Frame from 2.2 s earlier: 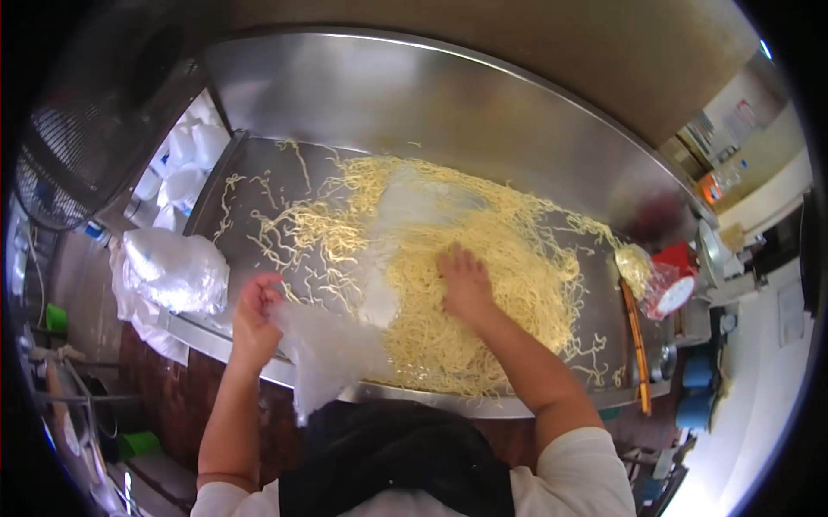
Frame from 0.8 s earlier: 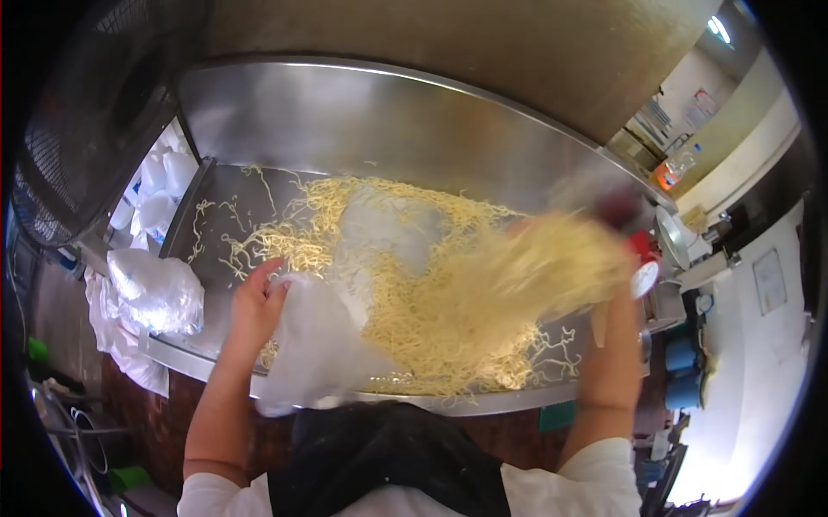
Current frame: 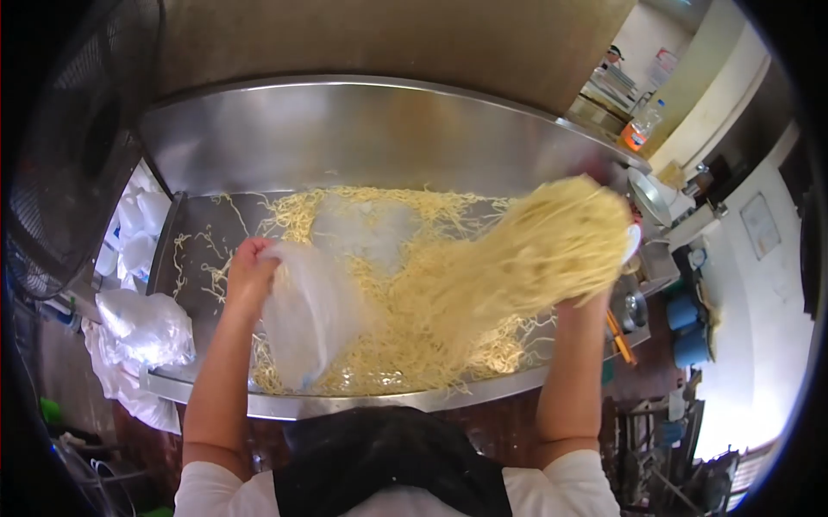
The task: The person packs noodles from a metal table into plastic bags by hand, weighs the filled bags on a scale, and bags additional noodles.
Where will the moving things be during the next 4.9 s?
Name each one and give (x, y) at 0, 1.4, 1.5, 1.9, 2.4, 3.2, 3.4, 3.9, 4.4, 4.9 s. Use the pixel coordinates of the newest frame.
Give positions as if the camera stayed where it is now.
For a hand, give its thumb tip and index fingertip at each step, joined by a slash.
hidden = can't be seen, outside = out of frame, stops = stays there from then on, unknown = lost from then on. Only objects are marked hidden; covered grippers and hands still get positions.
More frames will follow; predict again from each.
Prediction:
clear plastic bag: (310, 310) (310, 325) (303, 347) (312, 377) (347, 361) (336, 339) (336, 351) (318, 364) (310, 352) (303, 354)
bunch of yellow noodles: (543, 252) (358, 328) (358, 328) (326, 324) (335, 301) (347, 238) (370, 316) (332, 367) (332, 333) (326, 328)
left hand: (275, 253)/(274, 251) (285, 275)/(292, 263) (276, 295)/(284, 282) (334, 348)/(327, 305) (284, 292)/(302, 272) (299, 220)/(312, 202) (354, 319)/(354, 281) (326, 300)/(333, 287) (325, 321)/(330, 300) (286, 331)/(284, 318)
right hand: (600, 221)/(574, 203) (357, 297)/(350, 266) (358, 329)/(351, 285) (328, 354)/(325, 326) (423, 343)/(419, 314) (380, 319)/(388, 261) (364, 318)/(361, 288) (318, 353)/(311, 342) (362, 342)/(355, 319) (479, 306)/(476, 292)

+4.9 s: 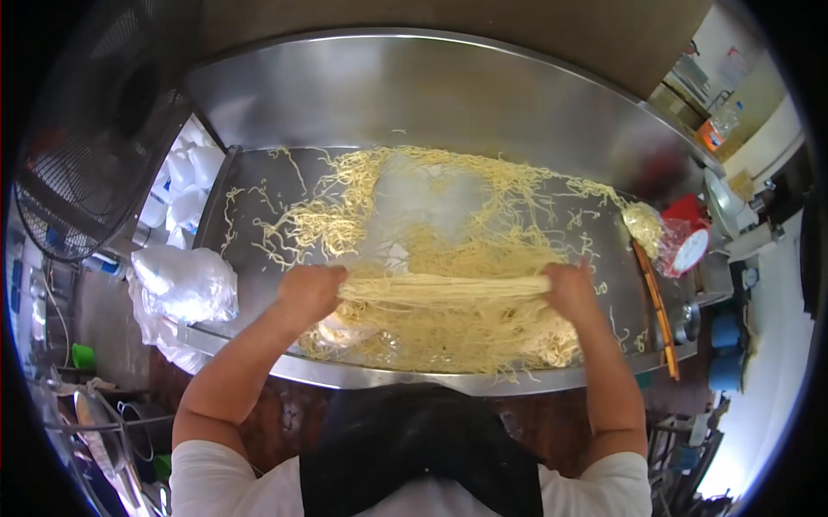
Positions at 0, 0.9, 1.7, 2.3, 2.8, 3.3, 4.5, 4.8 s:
clear plastic bag: (352, 323) (341, 335) (347, 306) (324, 307) (368, 304) (347, 303) (490, 403) (608, 431)
bunch of yellow noodles: (382, 304) (352, 296) (341, 302) (313, 325) (358, 316) (342, 308) (491, 402) (629, 438)
left hand: (337, 297)/(337, 284) (362, 322)/(370, 280) (319, 306)/(320, 283) (299, 260)/(309, 254) (375, 284)/(393, 291) (338, 289)/(329, 293) (489, 373)/(487, 364) (558, 387)/(560, 371)
right hand: (545, 293)/(544, 277) (364, 301)/(360, 279) (485, 277)/(496, 272) (320, 305)/(327, 302) (379, 308)/(394, 308) (468, 253)/(469, 266) (523, 376)/(515, 367) (633, 434)/(635, 431)

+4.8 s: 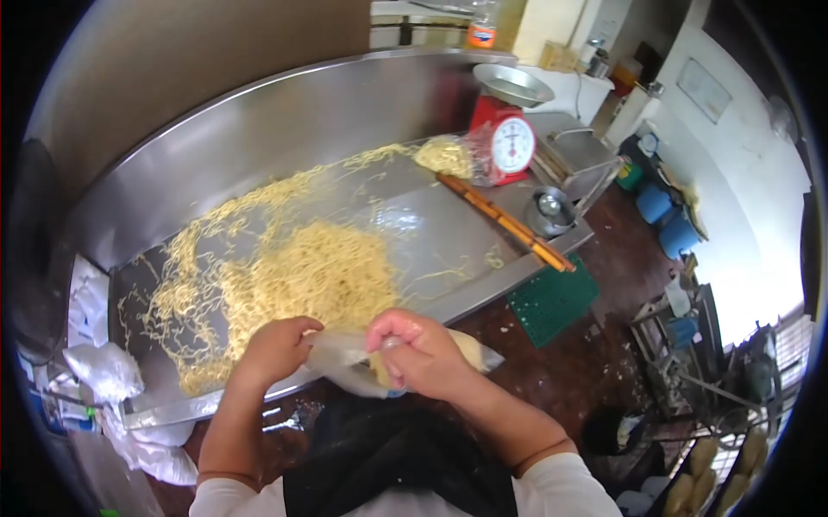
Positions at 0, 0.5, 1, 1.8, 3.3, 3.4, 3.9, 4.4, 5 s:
clear plastic bag: (375, 362) (489, 226) (515, 96) (531, 66) stops
bunch of yellow noodles: (420, 362) (471, 257) (487, 137) (519, 84) stops
small handful of noodle strands: hidden hidden hidden hidden hidden hidden (338, 272) (377, 145) (421, 169)
left hand: (315, 337)/(318, 322) (438, 149)/(445, 164) (508, 22)/(510, 35) (518, 21)/(517, 29) (313, 290)/(301, 293) (310, 260)/(298, 268) (345, 270)/(331, 264) (392, 127)/(383, 133) (425, 167)/(414, 159)
right hand: (386, 354)/(373, 348) (568, 207)/(567, 197) (579, 94)/(576, 91) (572, 48)/(567, 49) (553, 123)/(547, 126) (513, 135)/(508, 135) (481, 188)/(474, 186) (400, 157)/(389, 146) (421, 158)/(408, 168)

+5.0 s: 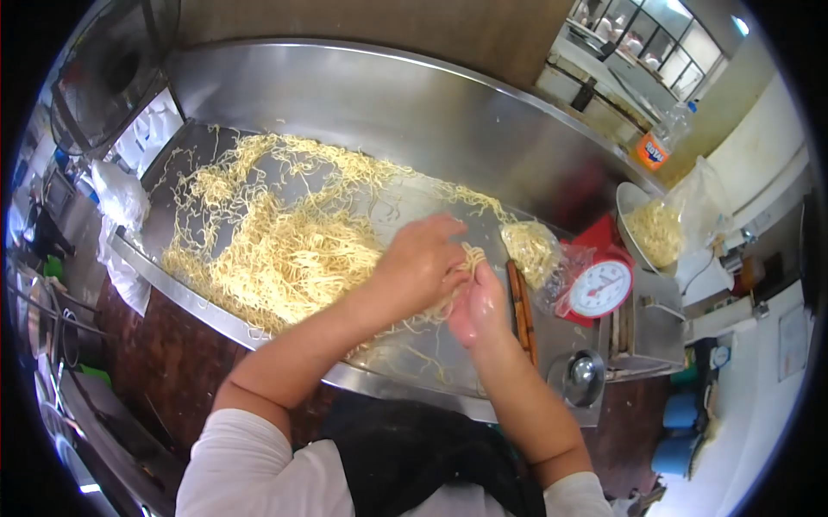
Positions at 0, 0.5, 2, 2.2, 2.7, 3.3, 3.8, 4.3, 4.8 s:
small handful of noodle strands: (463, 269) (559, 299) (700, 264) (762, 218) (770, 151) (687, 206) hidden hidden hidden
left hand: (466, 272)/(461, 254) (354, 288)/(342, 304) (290, 256)/(278, 258) (316, 237)/(307, 211) (712, 211)/(713, 187) (707, 192)/(689, 189) (702, 195)/(683, 191) (701, 189)/(680, 184) (686, 188)/(694, 154)
right hand: (476, 255)/(454, 254) (591, 258)/(582, 280) (729, 234)/(721, 234) (785, 193)/(779, 190) (784, 131)/(777, 126) (705, 206)/(702, 200) (711, 181)/(705, 186) (718, 192)/(714, 185) (715, 188)/(717, 185)

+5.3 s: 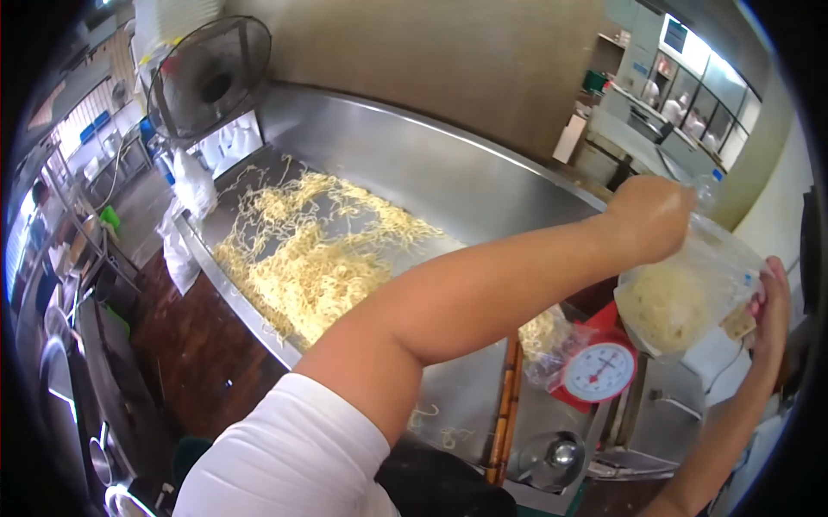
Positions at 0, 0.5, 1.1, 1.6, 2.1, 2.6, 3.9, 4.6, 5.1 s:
clear plastic bag: (686, 287) (425, 404) (438, 387) (407, 383) (398, 382) (397, 385) (389, 380) (351, 411) (131, 513)
bunch of yellow noodles: (668, 305) (421, 413) (422, 411) (402, 398) (399, 393) (404, 384) (397, 377) (360, 407) (132, 512)
left hand: (676, 220)/(674, 217) (399, 370)/(400, 370) (414, 397)/(419, 376) (421, 352)/(428, 353) (411, 385)/(417, 360) (393, 402)/(395, 383) (394, 384)/(388, 388) (374, 406)/(374, 401) (140, 498)/(145, 501)
right hand: (764, 272)/(761, 260) (501, 419)/(507, 396) (429, 387)/(430, 380) (419, 365)/(420, 359) (415, 362)/(406, 369) (400, 410)/(399, 419) (401, 388)/(405, 374) (359, 398)/(368, 406) (202, 450)/(204, 445)

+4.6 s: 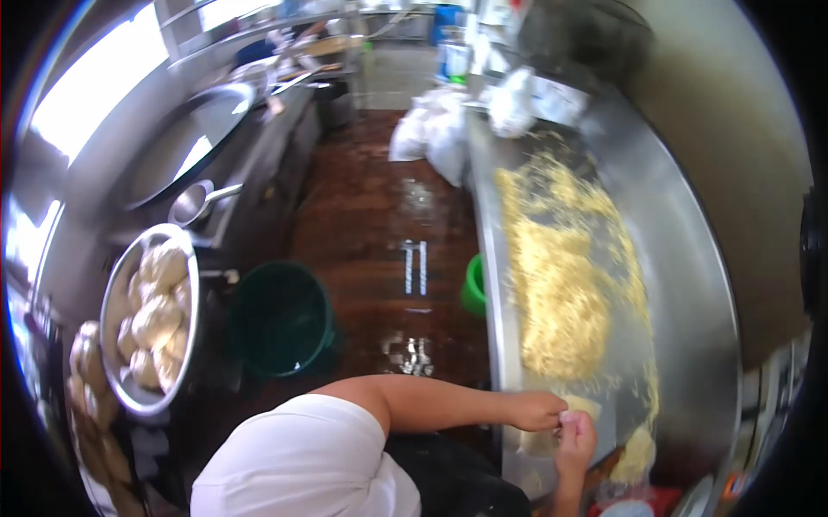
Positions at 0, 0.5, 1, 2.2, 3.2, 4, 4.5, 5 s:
clear plastic bag: (559, 421) (182, 285) (154, 243) hidden hidden hidden hidden hidden
bunch of yellow noodles: (559, 421) (181, 284) (154, 243) hidden hidden hidden hidden hidden
clear plastic bag: hidden hidden hidden (507, 95) (548, 120) (530, 153) (537, 154) (546, 160)
bunch of yellow noodles: hidden hidden hidden hidden hidden (572, 287) (700, 223) (739, 195)
left hand: (561, 426)/(556, 420) (217, 288)/(217, 292) (309, 234)/(318, 212) (499, 87)/(499, 86) (543, 119)/(558, 113) (532, 123)/(533, 123) (545, 123)/(547, 125) (550, 127)/(554, 126)
right hand: (569, 415)/(563, 425) (370, 327)/(375, 324) (383, 264)/(392, 261) (507, 173)/(511, 181) (560, 119)/(562, 121) (569, 270)/(576, 262) (741, 203)/(746, 204) unknown

